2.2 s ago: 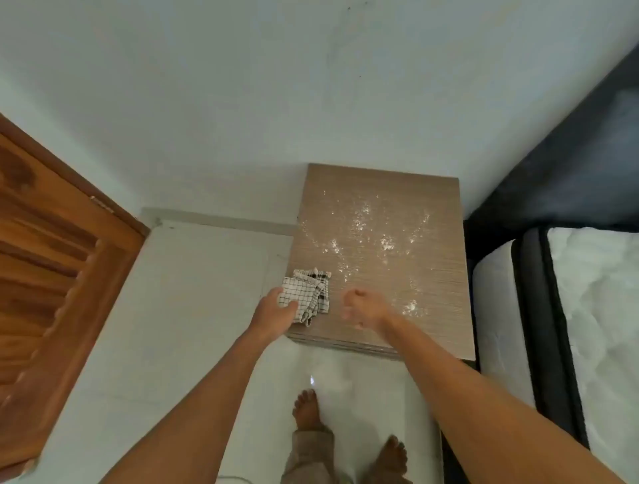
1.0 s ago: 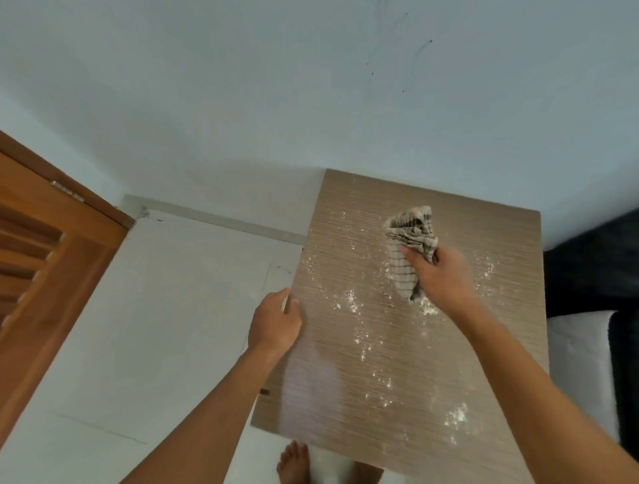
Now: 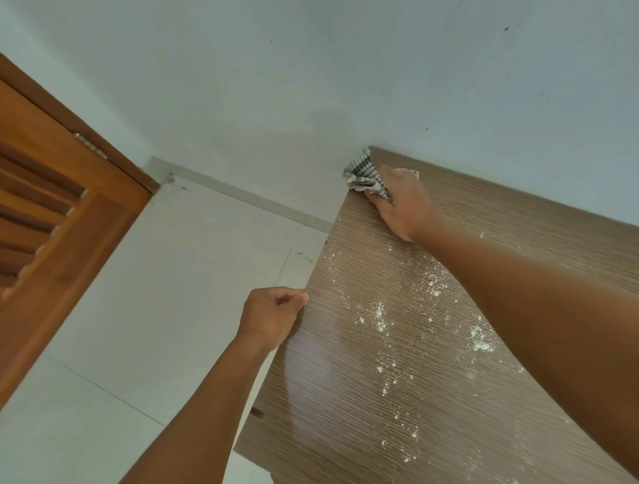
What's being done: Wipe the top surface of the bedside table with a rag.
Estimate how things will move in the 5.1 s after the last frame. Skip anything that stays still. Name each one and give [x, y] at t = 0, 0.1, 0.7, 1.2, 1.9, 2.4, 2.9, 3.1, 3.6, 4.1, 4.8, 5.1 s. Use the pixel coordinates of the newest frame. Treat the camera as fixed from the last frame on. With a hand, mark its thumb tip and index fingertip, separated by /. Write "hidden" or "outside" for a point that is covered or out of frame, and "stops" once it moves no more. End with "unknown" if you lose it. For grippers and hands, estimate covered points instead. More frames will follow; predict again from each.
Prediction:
checkered rag: [369, 177] [357, 195] [338, 409] [474, 229] [419, 223] [375, 425] [528, 324] [566, 224] [495, 206] [421, 389] [628, 238] [577, 216]
left hand: [306, 293]/[305, 290] [305, 294]/[306, 291] [306, 292]/[305, 283] [362, 286]/[345, 232] [359, 287]/[346, 235] [360, 290]/[346, 235] [396, 297]/[367, 229] [417, 295]/[393, 229] [414, 296]/[392, 229] [412, 291]/[393, 228] [478, 310]/[445, 235] [476, 309]/[442, 236]
right hand: [367, 189]/[369, 176] [354, 206]/[354, 190] [353, 435]/[326, 392] [477, 255]/[464, 255] [420, 235]/[414, 221] [389, 454]/[369, 398] [525, 332]/[513, 333] [570, 246]/[553, 239] [497, 224]/[499, 197] [428, 430]/[422, 363] [637, 264]/[622, 245] [587, 232]/[585, 217]

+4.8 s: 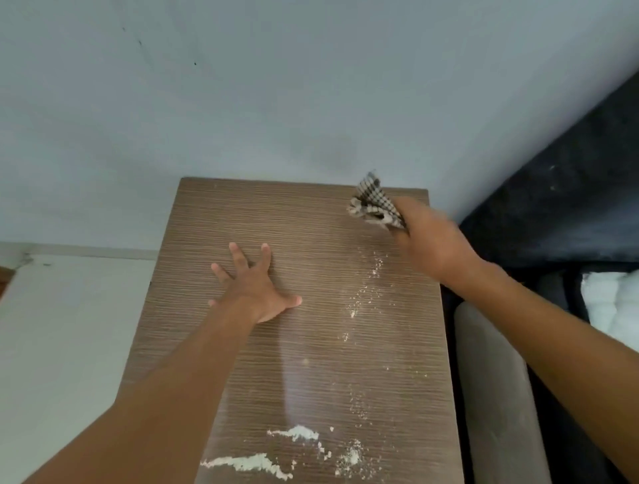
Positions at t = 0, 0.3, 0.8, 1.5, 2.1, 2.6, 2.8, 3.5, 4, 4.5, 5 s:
checkered rag: [375, 204] [365, 193] [332, 341] [404, 214] [379, 224] [359, 411] [360, 441] [403, 402] [294, 452] [366, 416] [258, 440]
left hand: [303, 298]/[265, 240] [303, 299]/[264, 242] [303, 299]/[263, 242] [319, 313]/[276, 250] [318, 314]/[276, 250] [318, 315]/[277, 251] [318, 314]/[275, 252] [314, 319]/[277, 259] [260, 353]/[261, 312] [229, 380]/[251, 340] [207, 393]/[251, 342]
right hand: [386, 222]/[375, 211] [374, 204]/[372, 191] [334, 362]/[335, 321] [413, 232]/[407, 222] [389, 240]/[386, 217] [375, 442]/[360, 389] [371, 470]/[356, 430] [409, 434]/[419, 384] outside/[316, 434] [359, 456]/[360, 433] [264, 477]/[274, 420]

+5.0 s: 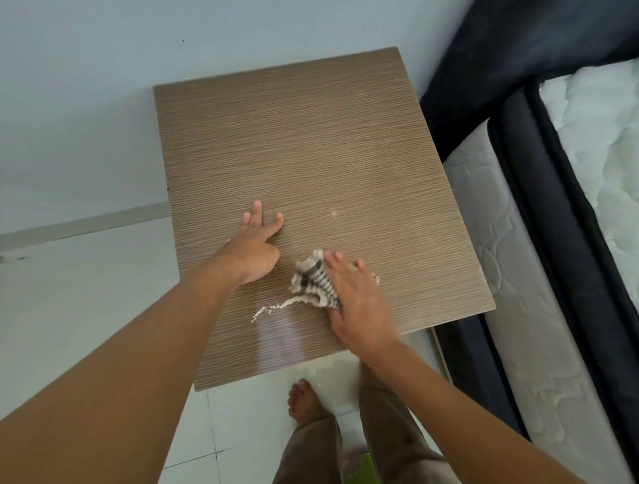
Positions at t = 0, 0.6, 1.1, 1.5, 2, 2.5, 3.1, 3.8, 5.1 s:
checkered rag: [316, 280] [359, 161] [273, 309] [248, 210] [206, 305] [329, 387] [339, 309] [419, 241] [285, 240]
left hand: [261, 256]/[283, 213] [258, 258]/[281, 213] [212, 220]/[215, 197] [179, 293]/[196, 287] [149, 301]/[179, 297] [266, 312]/[199, 280] [272, 313]/[202, 278] [272, 314]/[201, 278] [205, 295]/[205, 278]
right hand: [328, 304]/[324, 261] [365, 181]/[369, 178] [295, 319]/[275, 294] [279, 224]/[251, 201] [225, 307]/[201, 286] [349, 385]/[317, 365] [358, 331]/[350, 303] [433, 266]/[437, 257] [304, 253]/[288, 218]

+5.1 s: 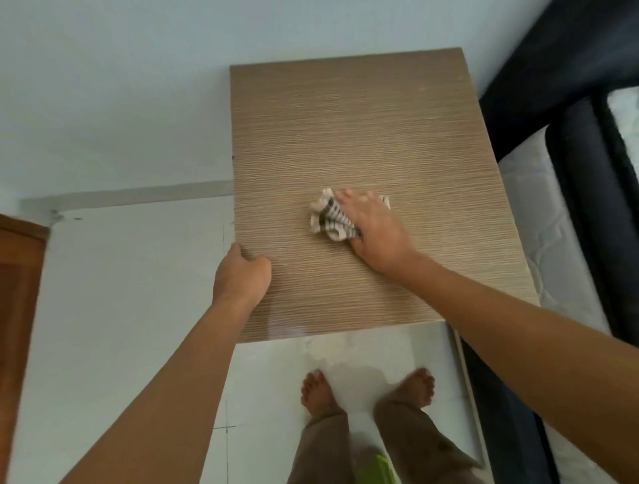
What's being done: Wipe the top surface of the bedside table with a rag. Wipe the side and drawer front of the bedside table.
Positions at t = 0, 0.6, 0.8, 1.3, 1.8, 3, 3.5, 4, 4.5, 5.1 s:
checkered rag: [334, 217] [325, 231] [292, 160] [271, 400] [359, 185] [416, 223] [429, 157] [448, 177] [468, 199] [499, 344]
left hand: [257, 255]/[257, 241] [238, 261]/[255, 263] [234, 263]/[251, 262] [230, 255]/[230, 250] [254, 263]/[236, 235] [301, 247]/[249, 235] [300, 201]/[248, 196] [296, 196]/[240, 185] [302, 217]/[241, 203] [242, 327]/[230, 306]
right hand: [351, 231]/[340, 196] [343, 243]/[320, 216] [314, 180]/[299, 163] [297, 380]/[261, 373] [381, 211]/[362, 185] [407, 215]/[396, 220] [421, 148]/[413, 156] [441, 173]/[429, 177] [464, 200]/[451, 199] [495, 345]/[482, 334]

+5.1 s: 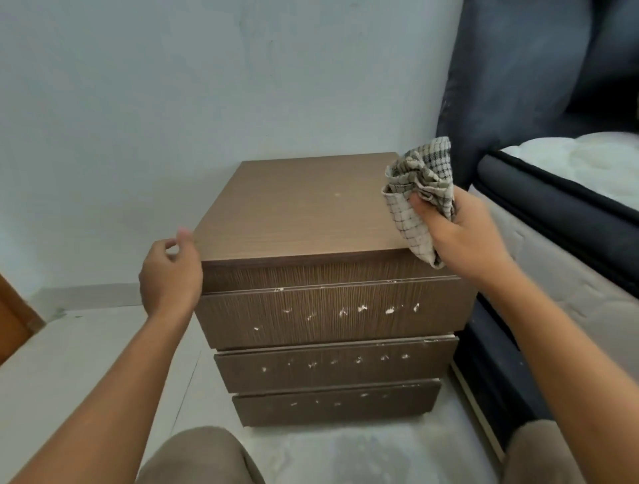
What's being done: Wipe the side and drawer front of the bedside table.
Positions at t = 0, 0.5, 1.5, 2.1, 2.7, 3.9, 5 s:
checkered rag: [421, 197] [461, 257] [380, 280] [212, 294] [236, 255] [285, 267] [504, 206]
brown wooden drawer: [334, 313] [334, 314] [330, 319] [345, 316] [351, 311] [323, 316] [328, 316]
left hand: [182, 227]/[179, 241] [204, 284]/[195, 295] [186, 301]/[201, 309] [188, 343]/[202, 321] [197, 322]/[203, 323] [199, 310]/[204, 318] [202, 309]/[206, 318]
right hand: [415, 193]/[403, 192] [458, 275]/[450, 267] [395, 299]/[386, 284] [236, 310]/[225, 298] [252, 280]/[231, 251] [299, 284]/[289, 281] [487, 224]/[487, 222]

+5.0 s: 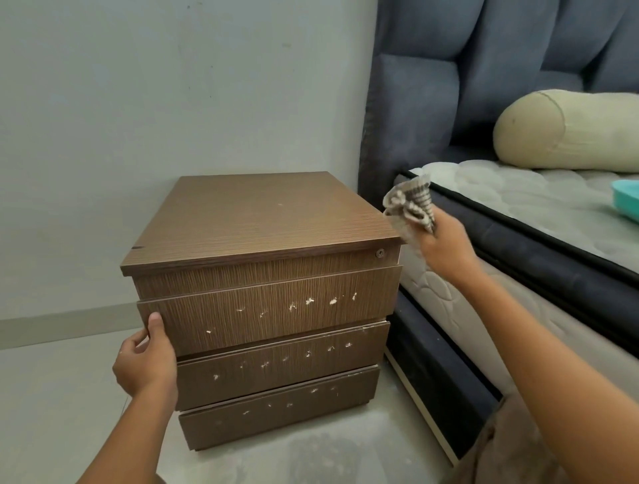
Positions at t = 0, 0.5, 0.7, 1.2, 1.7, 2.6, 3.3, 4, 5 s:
checkered rag: [410, 205] [329, 241] [342, 272] [414, 289] [309, 301] [194, 375] [126, 332] [220, 355] [388, 320]
brown wooden drawer: [287, 363] [287, 363] [287, 363] [287, 363] [287, 363] [287, 363] [287, 363] [284, 363] [282, 376]
left hand: [152, 315]/[153, 327] [150, 316]/[154, 328] [148, 318]/[152, 328] [142, 318]/[160, 332] [132, 316]/[148, 325] [110, 306]/[146, 321] [74, 322]/[132, 322] [153, 366]/[160, 357] [167, 373]/[166, 386]
right hand: [400, 219]/[401, 217] [339, 255]/[335, 256] [344, 288]/[339, 281] [399, 296]/[406, 292] [290, 313]/[322, 295] [209, 374]/[201, 349] [154, 331]/[131, 303] [220, 352]/[213, 339] [396, 329]/[391, 322]

